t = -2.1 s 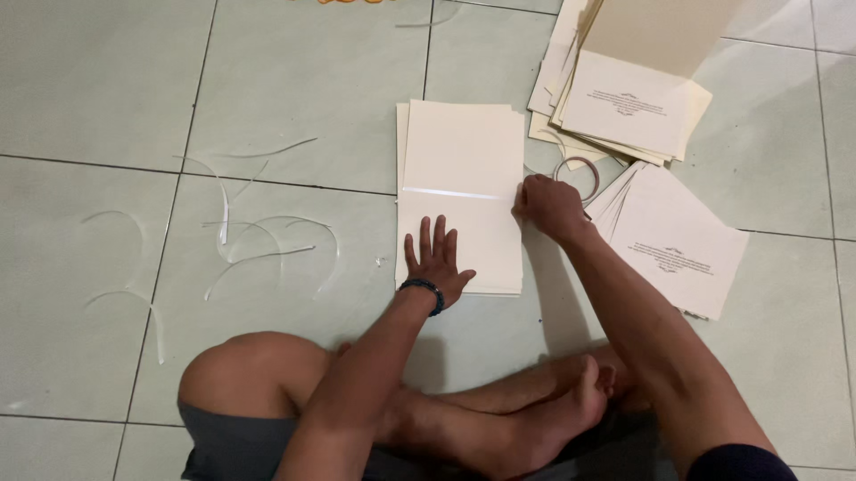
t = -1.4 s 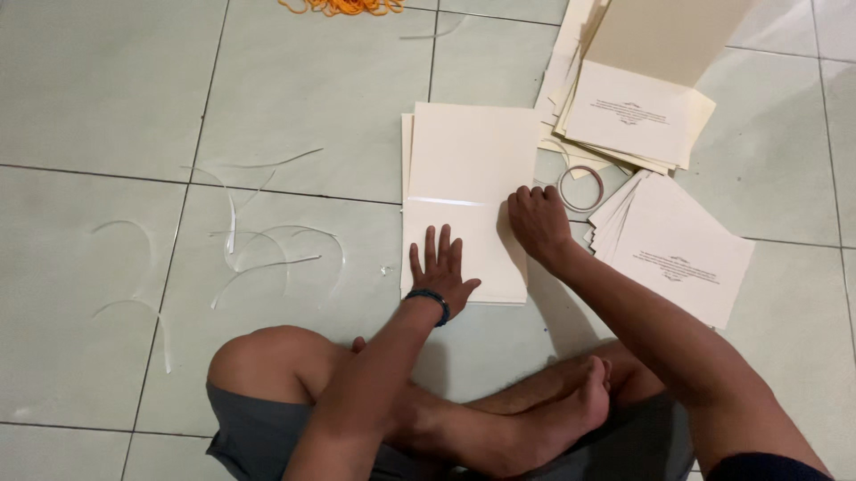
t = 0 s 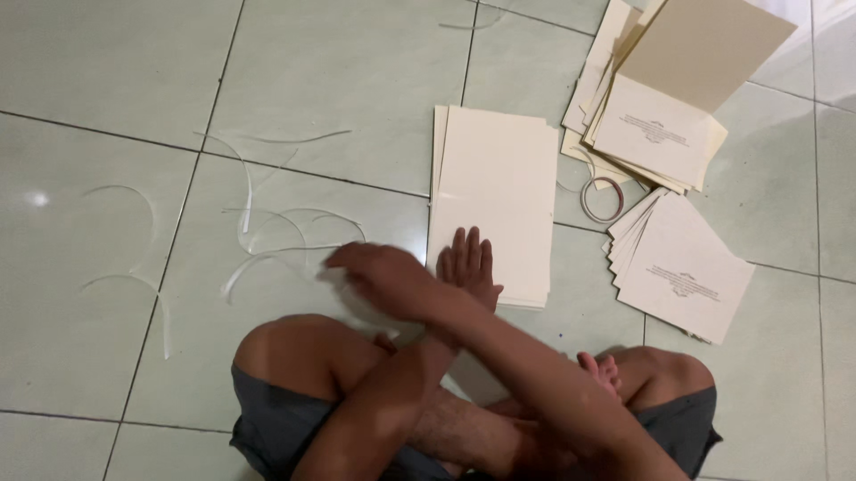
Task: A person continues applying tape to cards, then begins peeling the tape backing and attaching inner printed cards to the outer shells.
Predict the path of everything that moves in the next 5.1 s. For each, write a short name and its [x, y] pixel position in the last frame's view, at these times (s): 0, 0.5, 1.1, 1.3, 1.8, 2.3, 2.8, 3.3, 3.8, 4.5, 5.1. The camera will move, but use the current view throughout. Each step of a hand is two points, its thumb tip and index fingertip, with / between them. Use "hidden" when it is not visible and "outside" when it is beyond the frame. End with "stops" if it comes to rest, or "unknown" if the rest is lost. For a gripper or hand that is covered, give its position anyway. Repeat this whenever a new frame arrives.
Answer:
cream card shell with gold emblem: [495, 207] [492, 207] [493, 207] [495, 205] [498, 210] [497, 248] [501, 250] [495, 251] [496, 252] [494, 250] [496, 236]
left hand: [502, 298]/[488, 253] [509, 291]/[487, 238] [507, 287]/[486, 236] [507, 287]/[485, 236] [508, 289]/[486, 240] [505, 283]/[498, 252] [496, 281]/[487, 259] [499, 287]/[494, 256] [503, 283]/[499, 255] [501, 286]/[495, 257] [499, 262]/[492, 212]
right hand: [353, 287]/[328, 271] [507, 183]/[522, 138] [520, 145]/[533, 132] [531, 138]/[529, 125] [531, 165]/[520, 168] [473, 245]/[482, 212] [427, 242]/[434, 210] [527, 244]/[521, 220] [462, 239]/[460, 213] [581, 224]/[563, 214] [702, 311]/[748, 323]

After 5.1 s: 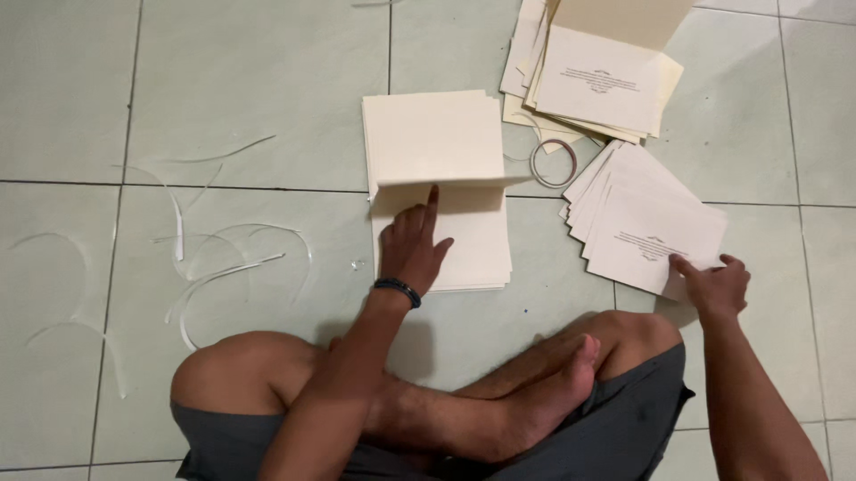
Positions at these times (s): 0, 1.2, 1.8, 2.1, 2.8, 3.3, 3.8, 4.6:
cream card shell with gold emblem: [445, 220] [449, 174] stops
white printed inner card: [655, 234] [435, 256] [434, 234] [431, 227] [432, 221] stops
left hand: [452, 247]/[434, 197] [400, 217]/[399, 212] [389, 215]/[385, 208] [383, 211]/[383, 207] stops
right hand: [675, 262]/[725, 268] [517, 215]/[515, 209] [507, 215]/[511, 198] [504, 210]/[512, 201] [502, 207]/[510, 204] [501, 205]/[511, 201] stops

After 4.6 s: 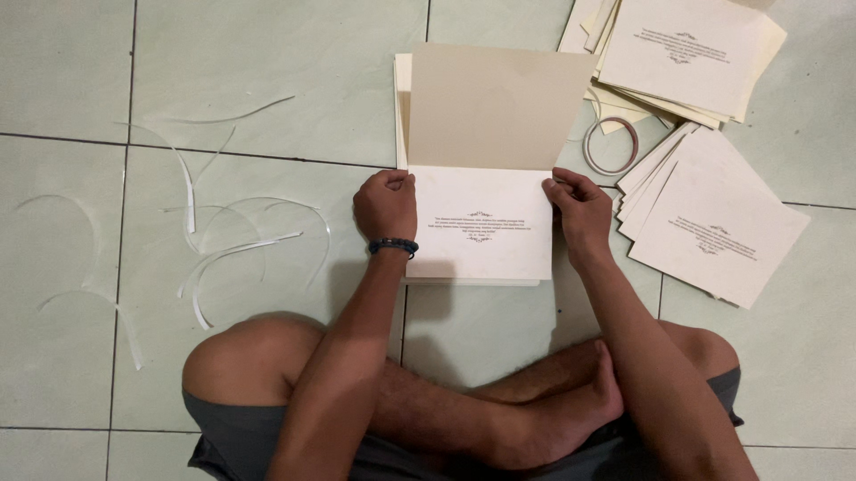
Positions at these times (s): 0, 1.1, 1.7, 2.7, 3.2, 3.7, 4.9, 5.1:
cream card shell with gold emblem: [488, 151] [488, 151] [488, 151] [488, 151] [489, 157] [482, 158] [481, 158] [483, 190]
white printed inner card: [480, 223] [480, 223] [481, 223] [479, 222] [479, 227] [479, 223] [478, 222] [488, 241]
left hand: [407, 187]/[405, 182] [409, 189]/[407, 184] [409, 189]/[407, 184] [409, 187]/[406, 183] [468, 222]/[474, 195] [455, 215]/[443, 181] [469, 248]/[456, 212] [468, 246]/[458, 214]
right hand: [545, 191]/[555, 179] [544, 191]/[554, 182] [542, 192]/[552, 183] [544, 191]/[554, 186] [476, 219]/[466, 182] [530, 226]/[519, 185] [635, 50]/[578, 61] [542, 194]/[517, 171]

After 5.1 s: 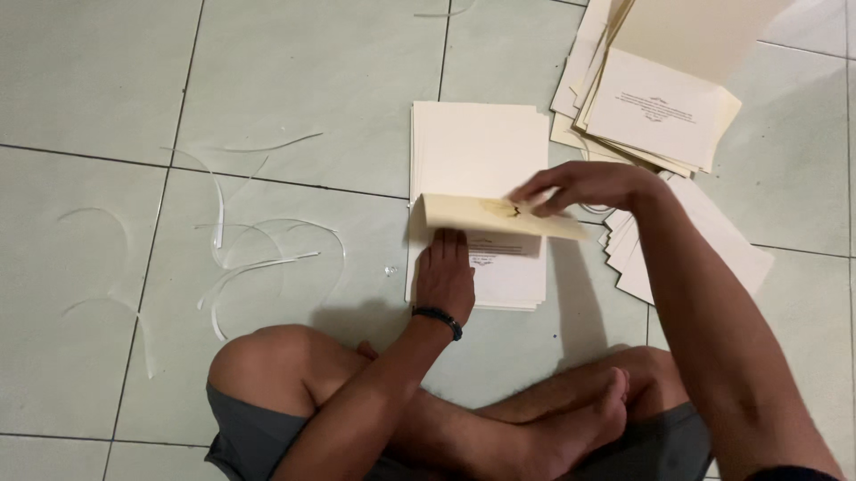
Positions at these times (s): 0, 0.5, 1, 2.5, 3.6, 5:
cream card shell with gold emblem: [488, 220] [488, 241] [490, 249] [485, 258] [480, 254] [462, 232]
white printed inner card: [491, 269] [497, 291] hidden hidden hidden hidden
left hand: [472, 272]/[464, 243] [477, 272]/[474, 278] [467, 286]/[473, 259] [475, 292]/[469, 278] [513, 322]/[491, 277] [504, 263]/[505, 224]
right hand: [541, 224]/[519, 205] [461, 252]/[461, 210] [424, 245]/[428, 211] [515, 259]/[509, 229] [423, 242]/[413, 213] [518, 281]/[526, 262]

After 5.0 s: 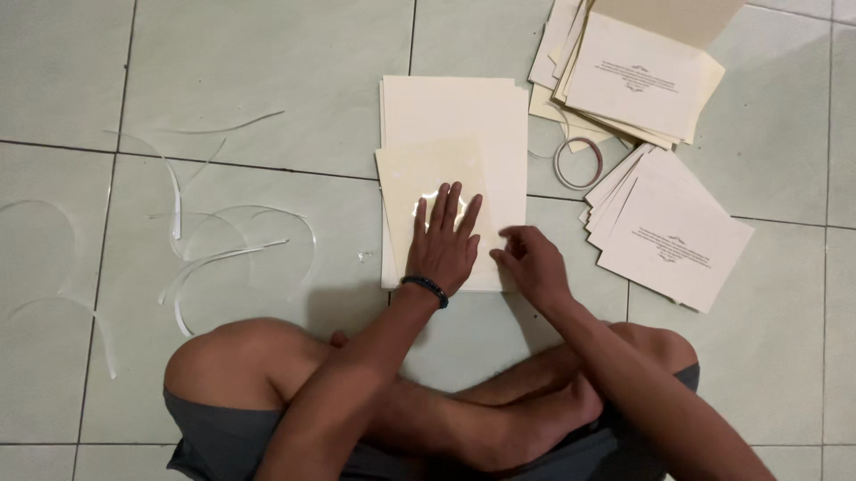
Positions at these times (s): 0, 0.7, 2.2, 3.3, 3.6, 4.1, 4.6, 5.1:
left hand: [480, 244]/[480, 204] [483, 245]/[478, 206] [456, 269]/[461, 234] [483, 248]/[480, 208] [481, 250]/[478, 208] [482, 249]/[479, 207] [478, 258]/[473, 209] [499, 238]/[450, 211]
right hand: [495, 262]/[504, 242] [482, 189]/[493, 193] [514, 238]/[493, 231] [495, 231]/[502, 233] [480, 180]/[495, 183] [495, 222]/[504, 223] [527, 290]/[533, 286] [486, 274]/[487, 243]

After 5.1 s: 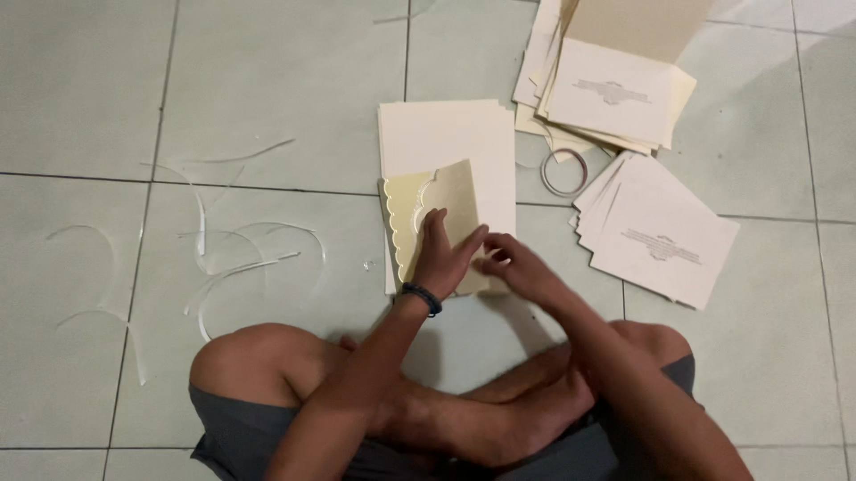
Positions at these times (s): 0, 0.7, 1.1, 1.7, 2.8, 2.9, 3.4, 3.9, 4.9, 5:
cream card shell with gold emblem: [433, 230] [436, 281] [438, 285] [453, 224] [471, 174] [471, 173] [460, 203] [458, 194] [609, 86] [609, 86]
left hand: [489, 238]/[445, 218] [413, 255]/[426, 238] [422, 255]/[433, 236] [392, 216]/[384, 183] [406, 218]/[411, 198] [403, 216]/[408, 197] [402, 231]/[407, 218] [405, 225]/[408, 211] [385, 210]/[387, 200] [383, 218]/[382, 202]
right hand: [480, 274]/[481, 247] [493, 241]/[495, 223] [506, 217]/[501, 222] [505, 231]/[498, 227] [530, 220]/[536, 200] [532, 218]/[538, 199] [492, 243]/[509, 195] [478, 228]/[499, 198] [613, 204]/[628, 183] [550, 236]/[549, 208]

